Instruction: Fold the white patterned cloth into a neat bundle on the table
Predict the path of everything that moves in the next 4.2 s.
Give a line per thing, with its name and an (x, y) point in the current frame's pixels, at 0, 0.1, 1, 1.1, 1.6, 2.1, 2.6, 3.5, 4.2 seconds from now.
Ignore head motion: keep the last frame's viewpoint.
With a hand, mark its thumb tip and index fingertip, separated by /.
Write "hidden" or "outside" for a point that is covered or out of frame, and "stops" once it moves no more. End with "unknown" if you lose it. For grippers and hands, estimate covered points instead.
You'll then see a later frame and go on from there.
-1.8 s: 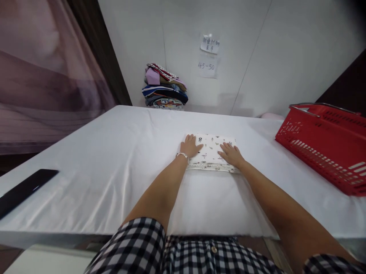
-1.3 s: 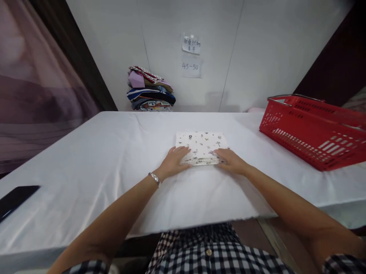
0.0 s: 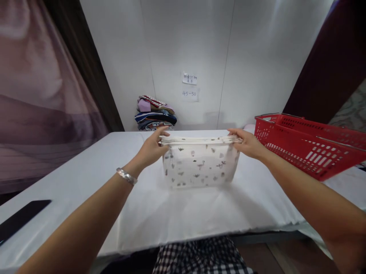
white patterned cloth: (201, 161) (199, 168) (195, 177) (195, 176) (195, 177) (195, 177) (196, 175) (202, 159) (204, 154)
left hand: (167, 147)/(169, 128) (167, 144)/(166, 129) (175, 154)/(173, 152) (178, 154)/(176, 151) (186, 165)/(185, 157) (186, 163)/(183, 155) (170, 171)/(164, 172) (183, 167)/(180, 167) (188, 171)/(190, 164)
right hand: (235, 144)/(226, 131) (231, 144)/(224, 129) (210, 155)/(211, 147) (206, 157)/(206, 148) (199, 167)/(197, 158) (202, 170)/(202, 162) (210, 168)/(212, 160) (216, 141)/(217, 134) (216, 150)/(221, 143)

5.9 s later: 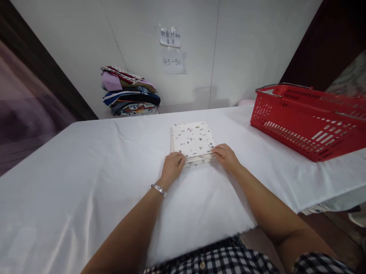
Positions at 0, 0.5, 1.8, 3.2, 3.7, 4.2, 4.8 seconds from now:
right hand: (215, 153)/(210, 152) (217, 155)/(211, 155) (218, 154)/(212, 153) (223, 156)/(222, 157) (221, 158)/(219, 155) (222, 157)/(219, 155) (221, 156)/(217, 153)

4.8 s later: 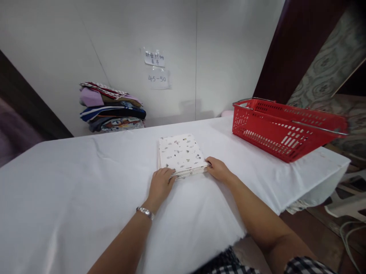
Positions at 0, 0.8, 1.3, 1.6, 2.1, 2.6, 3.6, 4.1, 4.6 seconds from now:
left hand: (175, 176)/(176, 172) (175, 175)/(176, 172) (175, 175)/(176, 172) (175, 175)/(176, 173) (189, 180)/(191, 180) (201, 173)/(202, 172) (200, 172)/(200, 172) (200, 174)/(201, 175) (184, 185)/(186, 184)

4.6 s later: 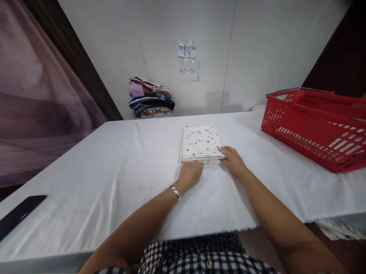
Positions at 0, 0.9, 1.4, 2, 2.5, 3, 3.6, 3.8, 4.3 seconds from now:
left hand: (200, 168)/(203, 168) (183, 161)/(183, 161) (183, 161)/(183, 161) (182, 164)/(182, 163) (182, 163)/(182, 163) (180, 162)/(181, 163) (180, 160)/(181, 160) (180, 161)/(181, 159) (178, 161)/(180, 157)
right hand: (223, 158)/(220, 148) (189, 158)/(188, 162) (187, 161)/(186, 160) (184, 159)/(184, 162) (185, 163)/(184, 160) (188, 158)/(186, 157) (186, 159)/(185, 158) stops

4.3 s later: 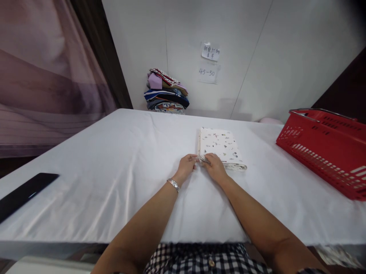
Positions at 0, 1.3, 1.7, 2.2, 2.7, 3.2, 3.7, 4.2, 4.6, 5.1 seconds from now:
left hand: (196, 161)/(197, 157) (199, 164)/(199, 167) (199, 163)/(198, 167) (202, 162)/(200, 166) (204, 164)/(202, 165) (204, 160)/(200, 157) (203, 158)/(198, 155) stops
right hand: (204, 162)/(202, 159) (207, 161)/(203, 161) (204, 163)/(202, 162) (209, 158)/(207, 157) (209, 158)/(206, 159) (209, 158)/(206, 158) (205, 160)/(205, 161) (206, 164)/(202, 160) (215, 166)/(211, 160) (239, 169)/(241, 160)

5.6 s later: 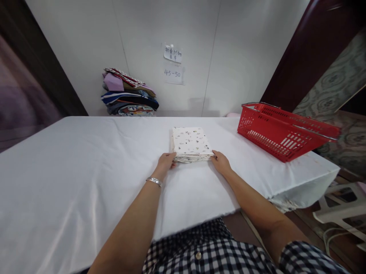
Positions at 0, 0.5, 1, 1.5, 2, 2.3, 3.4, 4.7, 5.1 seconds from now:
white patterned cloth: (191, 144) (193, 144) (193, 144) (191, 143) (192, 144) (191, 143) (187, 150) (169, 148) (170, 153)
left hand: (177, 153)/(174, 156) (178, 156)/(173, 155) (179, 157)/(173, 155) (177, 157)/(173, 156) (176, 159)/(174, 157) (177, 160)/(174, 159) (176, 163)/(174, 163) (139, 169)/(146, 163) (141, 179)/(146, 172)
right hand: (213, 157)/(212, 151) (216, 155)/(212, 149) (216, 157)/(213, 150) (206, 163)/(202, 154) (185, 167)/(186, 154) (183, 149)/(182, 143) (178, 135)/(173, 133) (195, 150)/(192, 149) (204, 160)/(196, 157)

